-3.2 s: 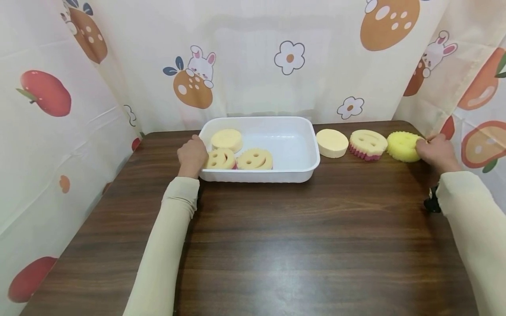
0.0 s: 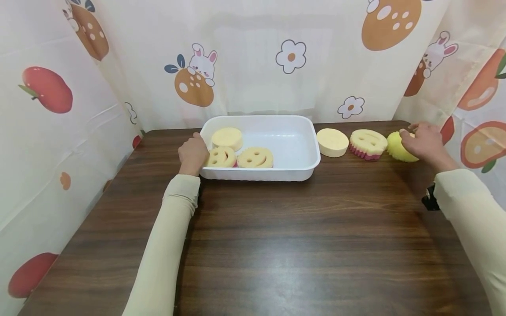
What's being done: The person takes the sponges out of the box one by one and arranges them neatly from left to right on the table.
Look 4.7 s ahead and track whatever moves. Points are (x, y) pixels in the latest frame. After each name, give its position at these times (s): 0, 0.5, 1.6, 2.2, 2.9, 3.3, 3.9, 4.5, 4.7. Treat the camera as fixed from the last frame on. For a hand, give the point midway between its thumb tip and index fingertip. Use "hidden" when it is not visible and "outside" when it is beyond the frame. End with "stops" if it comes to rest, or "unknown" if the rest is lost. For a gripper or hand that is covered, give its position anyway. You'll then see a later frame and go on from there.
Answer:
right hand: (413, 129) (401, 127) (381, 123) (369, 119) (355, 117) (350, 117) (342, 117) (335, 118) (332, 119)

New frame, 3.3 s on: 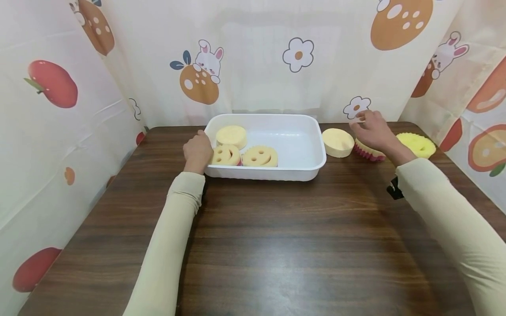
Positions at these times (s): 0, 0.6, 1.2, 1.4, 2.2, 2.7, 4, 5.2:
right hand: (357, 117) (349, 117) (342, 118) (339, 118) (329, 120) (324, 122) (310, 122) (293, 123)

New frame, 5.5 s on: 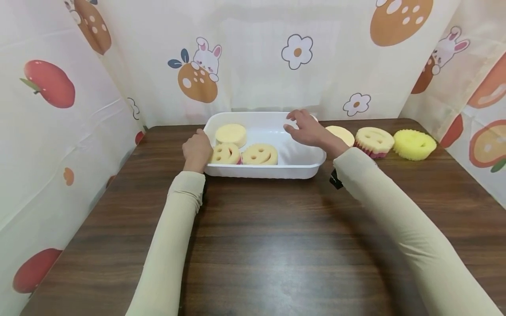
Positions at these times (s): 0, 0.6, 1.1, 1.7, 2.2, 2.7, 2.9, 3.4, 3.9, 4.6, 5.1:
right hand: (287, 122) (279, 125) (270, 125) (265, 130) (263, 133) (258, 140) (258, 143) (257, 146) (257, 147) stops

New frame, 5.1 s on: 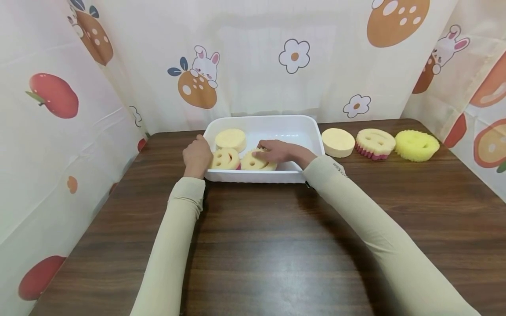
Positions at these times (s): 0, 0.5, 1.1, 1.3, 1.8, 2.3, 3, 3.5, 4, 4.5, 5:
yellow and pink smiley sponge: (259, 161) (259, 161) (259, 161) (259, 161) (265, 158) (269, 156) (276, 151) (281, 148) (288, 145) (294, 141) (307, 136)
right hand: (255, 154) (254, 153) (256, 151) (258, 149) (264, 147) (269, 143) (277, 138) (284, 134) (290, 130) (298, 125) (313, 119)

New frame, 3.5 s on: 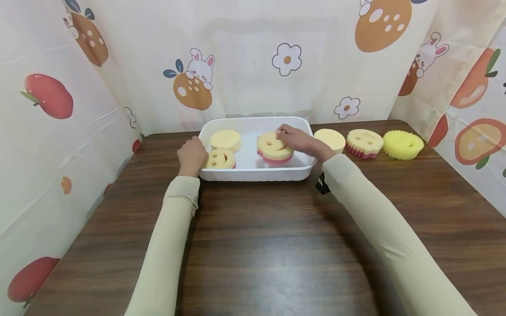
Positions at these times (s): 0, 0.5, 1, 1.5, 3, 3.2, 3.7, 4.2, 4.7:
yellow and pink smiley sponge: (275, 147) (281, 145) (287, 140) (300, 136) (323, 145) (325, 146) (333, 148) (338, 150) (340, 154)
right hand: (277, 135) (284, 130) (291, 125) (306, 120) (330, 128) (332, 128) (339, 131) (344, 134) (345, 138)

